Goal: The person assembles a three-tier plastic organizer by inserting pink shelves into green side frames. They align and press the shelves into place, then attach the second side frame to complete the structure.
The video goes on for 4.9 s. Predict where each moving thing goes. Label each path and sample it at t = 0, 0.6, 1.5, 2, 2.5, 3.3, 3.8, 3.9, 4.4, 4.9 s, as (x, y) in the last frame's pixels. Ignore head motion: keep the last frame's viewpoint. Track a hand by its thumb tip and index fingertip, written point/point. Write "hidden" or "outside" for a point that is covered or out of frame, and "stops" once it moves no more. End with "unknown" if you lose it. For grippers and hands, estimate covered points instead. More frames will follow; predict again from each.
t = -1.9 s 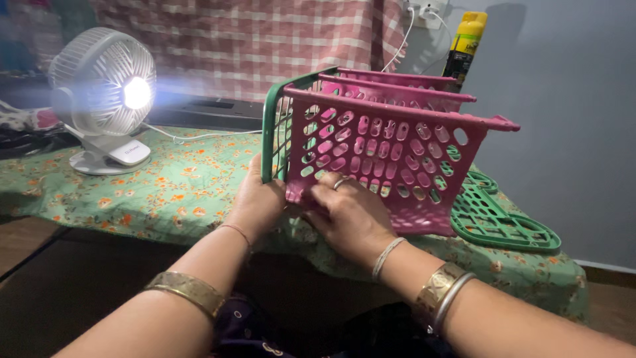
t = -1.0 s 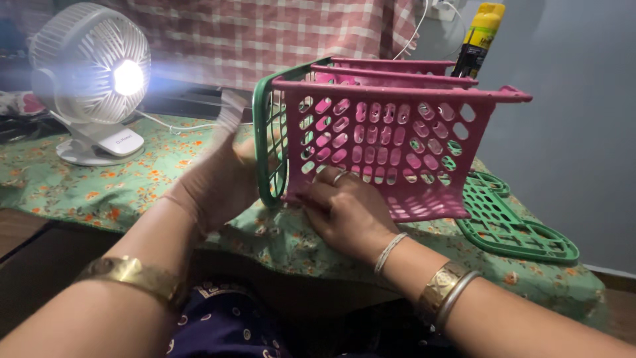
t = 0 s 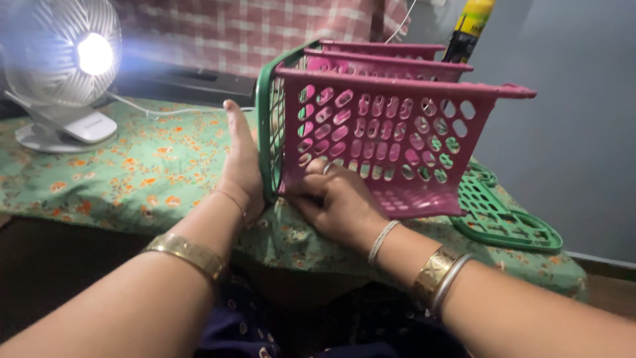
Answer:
pink three-shelf organizer with green side: (370, 134) (357, 122) (355, 128) (356, 127) (357, 127) (357, 117) (364, 117) (362, 116) (368, 115) (356, 116)
green lattice side frame: (499, 214) (499, 214) (499, 214) (499, 214) (499, 214) (465, 183) (492, 166) (491, 160) (486, 145) (493, 137)
left hand: (227, 105)/(300, 118) (263, 61)/(259, 34) (253, 76)/(250, 53) (256, 76)/(261, 57) (260, 121)/(251, 82) (425, 157)/(451, 122) (460, 186)/(493, 155) (457, 192)/(486, 155) (460, 174)/(468, 111) (458, 174)/(445, 116)
right hand: (295, 203)/(290, 194) (304, 86)/(300, 41) (291, 78)/(295, 67) (287, 76)/(299, 69) (316, 80)/(319, 39) (485, 215)/(529, 220) (512, 164)/(573, 116) (507, 146)/(559, 98) (463, 147)/(481, 112) (463, 149)/(476, 115)

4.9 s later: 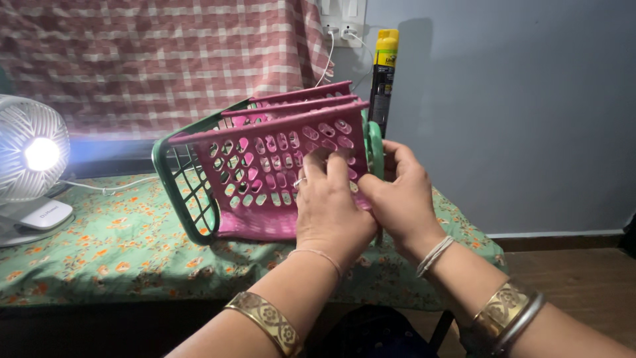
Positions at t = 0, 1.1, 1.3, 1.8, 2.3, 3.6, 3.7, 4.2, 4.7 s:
pink three-shelf organizer with green side: (266, 165) (255, 166) (250, 167) (261, 163) (292, 124) (291, 103) (286, 109) (276, 107) (268, 113)
green lattice side frame: (374, 164) (370, 158) (367, 163) (367, 165) (396, 175) (363, 154) (363, 148) (362, 125) (352, 121)
left hand: (364, 197)/(342, 152) (391, 229)/(343, 154) (328, 220)/(316, 179) (188, 214)/(172, 209) (199, 128)/(188, 140) (222, 120)/(214, 113) (216, 97)/(214, 85) (224, 54)/(205, 27) (209, 83)/(205, 74)
right hand: (364, 175)/(370, 145) (342, 160)/(369, 145) (354, 172)/(379, 153) (357, 181)/(382, 164) (368, 174)/(405, 156) (374, 108)/(396, 118) (377, 102)/(394, 108) (383, 44)/(390, 72) (367, 44)/(367, 66)

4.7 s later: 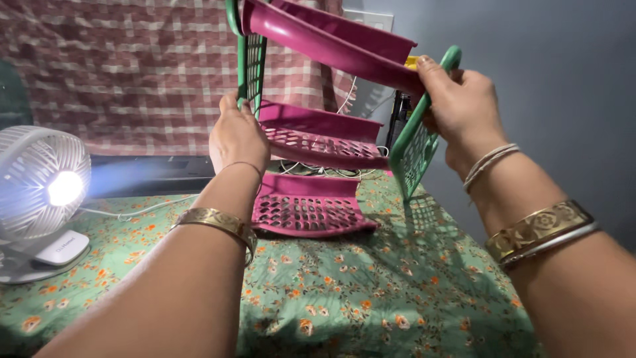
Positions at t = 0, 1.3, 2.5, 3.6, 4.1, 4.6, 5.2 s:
pink three-shelf organizer with green side: (310, 134) (299, 144) stops
green lattice side frame: (417, 144) (484, 148) (520, 107) (524, 177) (498, 114) (470, 119) (493, 130)
left hand: (245, 103)/(240, 94) (328, 189)/(286, 149) (477, 142)/(427, 86) (431, 188)/(445, 184) (455, 187)/(452, 172) (420, 136)/(423, 141) (377, 213)/(364, 199)
right hand: (426, 60)/(423, 84) outside/(543, 43) (574, 130)/(571, 140) (557, 117)/(562, 138) (580, 83)/(573, 96) (531, 171)/(520, 166) (454, 193)/(450, 186)

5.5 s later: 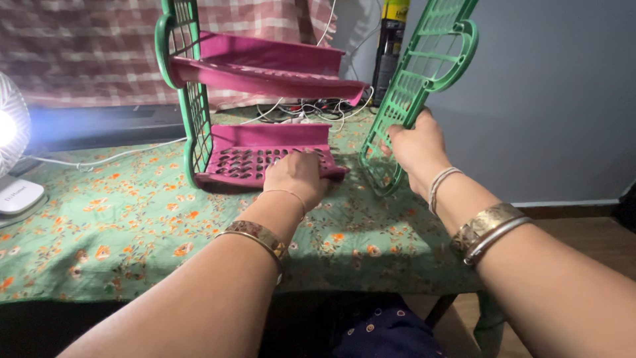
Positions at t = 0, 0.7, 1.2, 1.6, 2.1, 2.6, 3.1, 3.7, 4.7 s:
green lattice side frame: (427, 58) (423, 71) (400, 62) (399, 73) (407, 64) (396, 51) (384, 51) (379, 57) (387, 66)
left hand: (325, 183)/(314, 170) (324, 167)/(321, 159) (325, 167)/(322, 163) (325, 169)/(321, 163) (326, 171)/(322, 166) (325, 171)/(322, 165) (326, 171)/(321, 166) stops
right hand: (392, 129)/(392, 119) (374, 141)/(369, 138) (363, 127)/(361, 123) (352, 143)/(361, 128) (371, 147)/(373, 126) (369, 136)/(368, 123) (367, 132)/(361, 122) (357, 132)/(355, 135) (361, 135)/(360, 144)

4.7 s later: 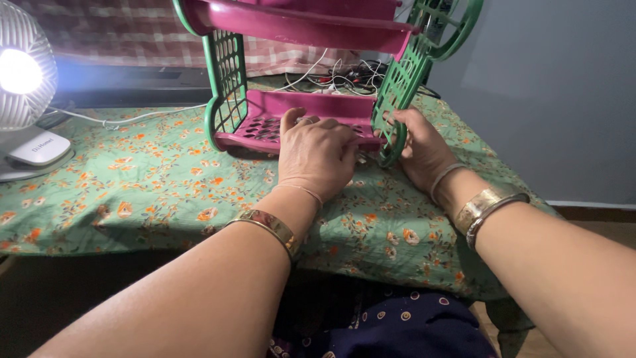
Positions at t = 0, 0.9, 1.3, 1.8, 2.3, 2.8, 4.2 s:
green lattice side frame: (432, 30) (417, 32) (423, 33) (449, 30) (435, 28) (415, 33) (434, 38)
right hand: (393, 108)/(390, 117) (390, 111)/(383, 114) (389, 109)/(386, 119) (410, 105)/(393, 108) (402, 107)/(390, 111) (389, 109)/(379, 109) (396, 99)/(376, 99)

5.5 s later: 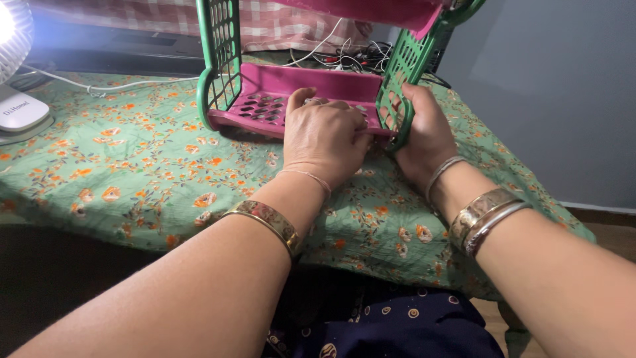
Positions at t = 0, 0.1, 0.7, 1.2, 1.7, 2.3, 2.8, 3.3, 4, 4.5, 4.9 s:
pink three-shelf organizer with green side: (308, 25) (309, 25) (310, 17) outside outside (309, 9) (311, 1) outside outside outside (315, 4)
green lattice side frame: (422, 40) (413, 44) (416, 40) outside outside outside outside outside outside outside outside
left hand: (365, 137)/(357, 131) (366, 136)/(358, 132) (369, 138)/(358, 137) (371, 133)/(361, 128) (366, 139)/(347, 141) (377, 131)/(357, 136) (374, 131)/(353, 137) (369, 133)/(350, 138) (368, 138)/(349, 140) (376, 122)/(352, 130) (338, 79)/(333, 85)
right hand: (405, 78)/(389, 86) (403, 88)/(383, 92) (399, 88)/(384, 94) (395, 86)/(372, 92) (397, 79)/(374, 88) (401, 81)/(372, 86) (392, 86)/(366, 94) (391, 89)/(369, 94) (398, 90)/(379, 88) (413, 92)/(398, 91) (394, 75)/(389, 89)

